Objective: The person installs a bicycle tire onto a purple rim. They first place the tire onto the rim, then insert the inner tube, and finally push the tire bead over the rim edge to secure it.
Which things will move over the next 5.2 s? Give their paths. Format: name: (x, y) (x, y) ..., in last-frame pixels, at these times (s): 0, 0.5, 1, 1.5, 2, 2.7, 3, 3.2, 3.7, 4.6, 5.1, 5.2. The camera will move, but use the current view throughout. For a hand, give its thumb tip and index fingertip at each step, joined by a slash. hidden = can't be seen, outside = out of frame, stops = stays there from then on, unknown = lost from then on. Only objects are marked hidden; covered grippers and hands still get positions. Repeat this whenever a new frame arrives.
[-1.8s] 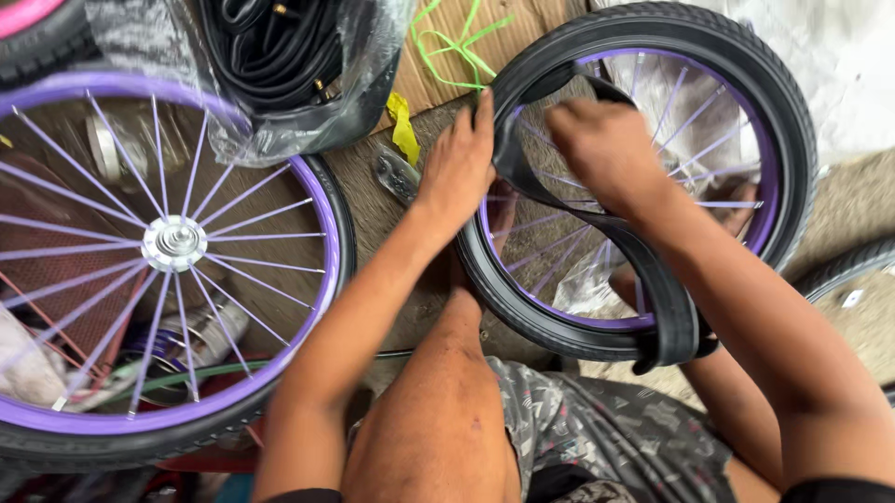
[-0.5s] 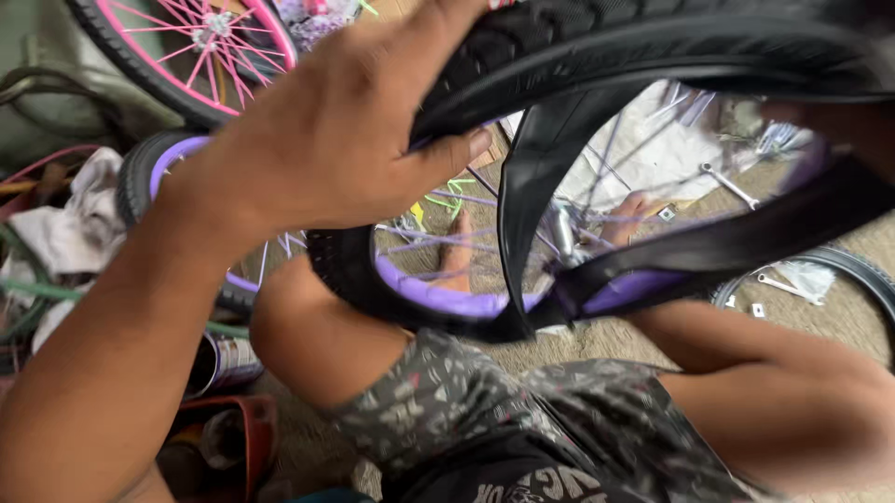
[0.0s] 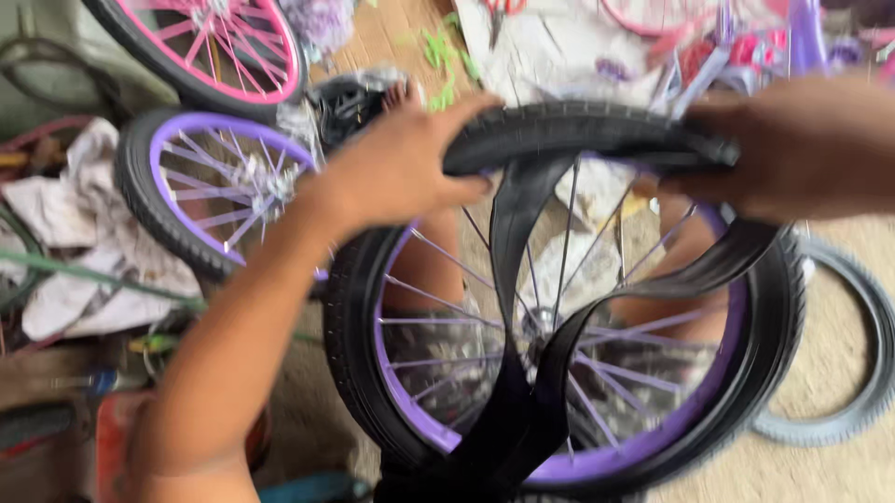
purple-rimmed bicycle wheel with black tire: (559, 314) (537, 246) (553, 256) (572, 274) (548, 247) (548, 260) (548, 262) (548, 264) (528, 262) (528, 260) (522, 245) (523, 245)
black rubber inner tube: (552, 356) (554, 270) (563, 284) (583, 317) (606, 286) (536, 274) (542, 277) (545, 283) (533, 286) (526, 286) (518, 259) (518, 256)
left hand: (483, 188)/(488, 92) (506, 164)/(531, 136) (546, 161)/(565, 134) (573, 181)/(602, 160) (511, 192)/(527, 138) (490, 159)/(483, 112) (481, 141)/(489, 106) (496, 135)/(488, 103) (532, 168)/(521, 135) (534, 182)/(515, 127) (553, 159)/(549, 106) (553, 148)/(554, 102)
right hand: (683, 185)/(694, 147) (636, 241)/(607, 150) (681, 207)/(649, 178) (716, 237)/(702, 219) (638, 172)/(624, 159) (597, 151)/(592, 109) (598, 149)/(593, 102) (608, 144)/(586, 106) (564, 130)/(573, 109) (569, 128)/(575, 102) (579, 105)/(578, 80) (584, 104)/(579, 79)

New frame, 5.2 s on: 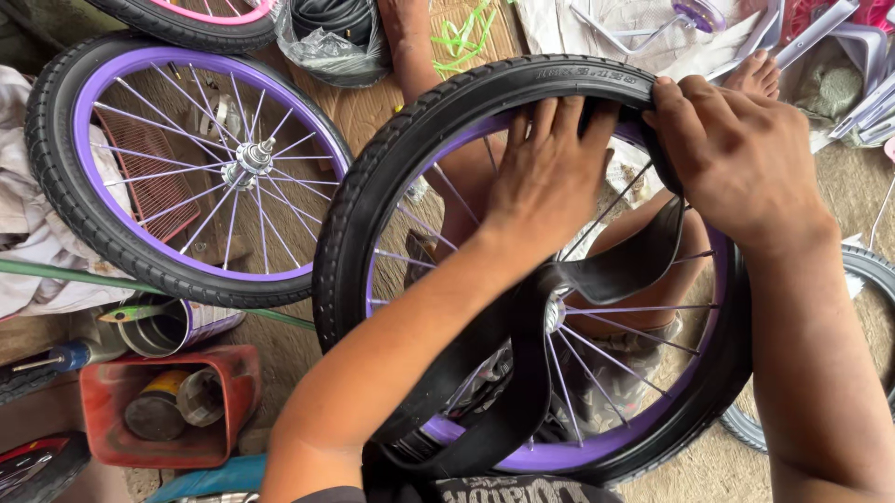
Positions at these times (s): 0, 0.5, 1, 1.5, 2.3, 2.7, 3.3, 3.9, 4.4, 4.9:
purple-rimmed bicycle wheel with black tire: (543, 282) (545, 276) (555, 270) (572, 269) (570, 271) (561, 275) (558, 277) (554, 276) (551, 289) (554, 299)
black rubber inner tube: (534, 296) (540, 296) (551, 297) (578, 320) (570, 302) (564, 305) (555, 313) (551, 308) (550, 322) (550, 329)
left hand: (603, 152)/(617, 89) (625, 127)/(632, 108) (630, 116)/(638, 98) (641, 117)/(647, 104) (620, 118)/(640, 92) (613, 125)/(630, 105) (593, 157)/(624, 110) (600, 166)/(620, 114) (586, 183)/(611, 125) (589, 179)/(604, 132)
right hand: (662, 115)/(667, 81) (665, 117)/(686, 90) (674, 188)/(671, 164) (745, 175)/(709, 167) (672, 158)/(656, 134) (676, 161)/(645, 129) (678, 182)/(655, 147) (670, 136)/(674, 88) (657, 159)/(663, 100) (643, 174)/(644, 106)

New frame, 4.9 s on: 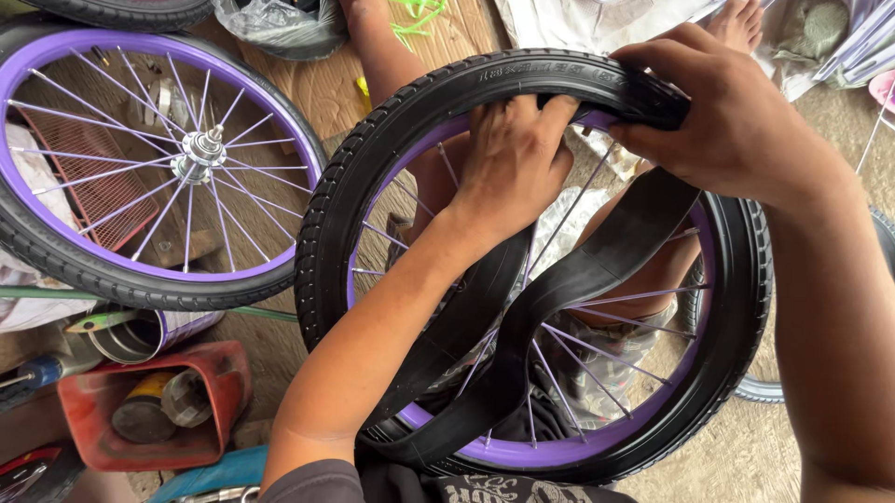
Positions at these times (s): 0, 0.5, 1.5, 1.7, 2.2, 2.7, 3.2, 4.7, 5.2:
black rubber inner tube: (529, 307) (549, 300) (517, 289) (517, 290) (518, 297) (523, 303) (522, 296) (528, 286) (496, 230)
left hand: (562, 145)/(575, 93) (544, 192)/(583, 138) (580, 77)/(587, 47) (578, 85)/(582, 65) (571, 116)/(596, 61) (588, 102)/(608, 77) (595, 155)/(612, 56) (587, 129)/(618, 63) (588, 126)/(596, 114)
right hand: (617, 137)/(615, 61) (609, 123)/(620, 64) (621, 158)/(608, 65) (621, 156)/(608, 63) (625, 154)/(625, 63) (626, 162)/(629, 75) (628, 156)/(636, 64) (616, 141)/(636, 64) (611, 107)/(637, 39)

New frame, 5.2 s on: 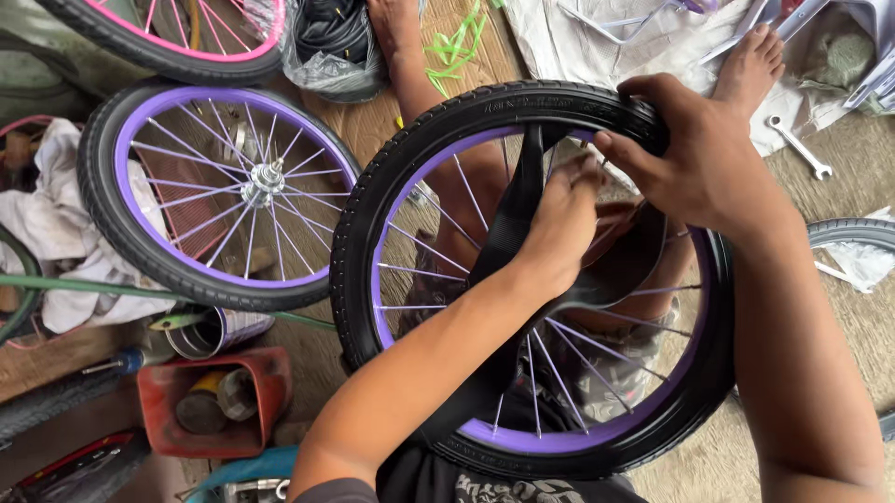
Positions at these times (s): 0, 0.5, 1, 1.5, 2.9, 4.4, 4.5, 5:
purple-rimmed bicycle wheel with black tire: (534, 285) (546, 287) (537, 286) (531, 277) (543, 280) (577, 299) (576, 297) (579, 288)
black rubber inner tube: (506, 251) (516, 269) (515, 272) (511, 285) (527, 329) (575, 365) (575, 362) (596, 265)
left hand: (592, 159)/(602, 148) (608, 158)/(623, 145) (608, 191)/(618, 165) (609, 212)/(613, 173) (541, 122)/(529, 97) (443, 312)/(446, 291) (439, 303)/(443, 283) (442, 271)/(444, 241)
right hand: (599, 144)/(622, 87) (632, 170)/(653, 124) (648, 185)/(659, 135) (650, 191)/(659, 145) (579, 200)/(582, 185) (533, 256)/(538, 256) (522, 249)/(540, 260) (488, 285)/(495, 267)

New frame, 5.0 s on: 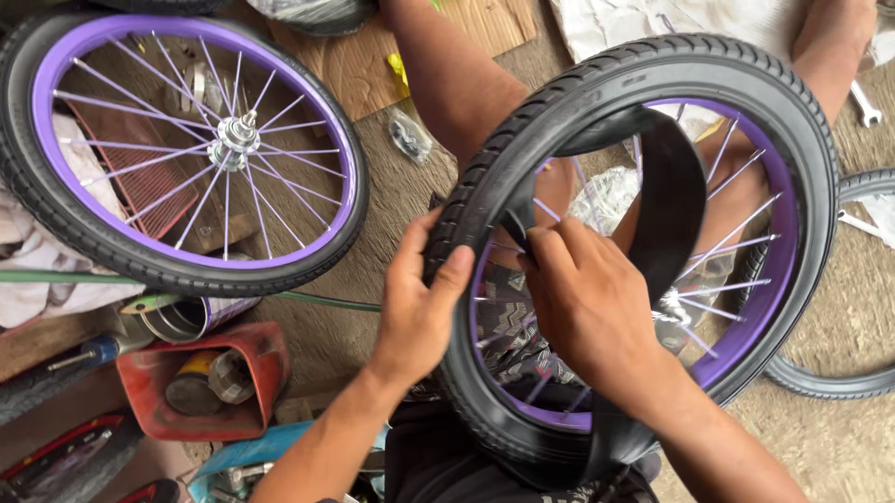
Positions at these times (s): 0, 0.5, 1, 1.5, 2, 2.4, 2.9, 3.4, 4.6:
purple-rimmed bicycle wheel with black tire: (636, 265) (656, 270) (661, 282) (665, 288) (665, 291) (662, 294) (655, 292) (668, 295) (672, 314)
black rubber inner tube: (660, 238) (670, 265) (668, 296) (657, 299) (655, 301) (646, 302) (641, 300) (660, 304) (654, 331)
left hand: (467, 248)/(464, 209) (503, 390)/(473, 339) (510, 355)/(527, 320) (509, 375)/(497, 372) (514, 387)/(508, 378) (501, 398)/(503, 389) (453, 282)/(475, 284) (507, 318)/(511, 308) (523, 385)/(528, 364)
right hand: (522, 261)/(531, 241) (548, 377)/(533, 339) (503, 427)/(551, 343) (487, 430)/(521, 397) (488, 436)/(526, 406) (496, 451)/(508, 406) (536, 413)/(509, 386) (480, 431)/(506, 374) (537, 501)/(546, 450)

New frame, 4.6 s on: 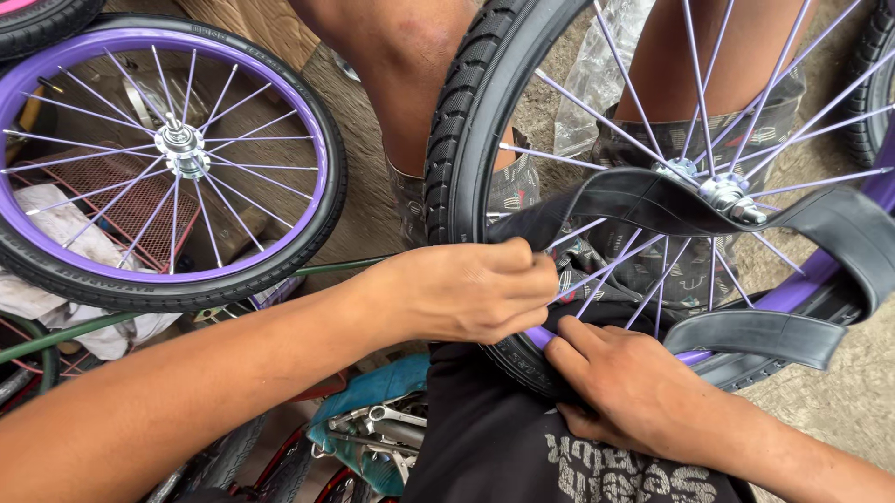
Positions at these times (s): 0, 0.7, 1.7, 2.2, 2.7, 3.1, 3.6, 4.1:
purple-rimmed bicycle wheel with black tire: (692, 175) (672, 158) (659, 157) stops
black rubber inner tube: (671, 203) (640, 174) (628, 172) (619, 172) (624, 170) (629, 171) (628, 180) (628, 171)
left hand: (512, 310)/(514, 285) (470, 223)/(493, 205) (509, 301)/(399, 183) (510, 297)/(403, 179) (499, 284)/(400, 172) (499, 289)/(407, 164) (499, 291)/(415, 168) (492, 287)/(400, 161)
right hand: (567, 415)/(564, 365) (554, 276)/(519, 231) (506, 263)/(497, 239) (508, 269)/(493, 239) (512, 264)/(493, 240) (524, 274)/(500, 248) (529, 291)/(512, 267) (536, 280)/(504, 254)

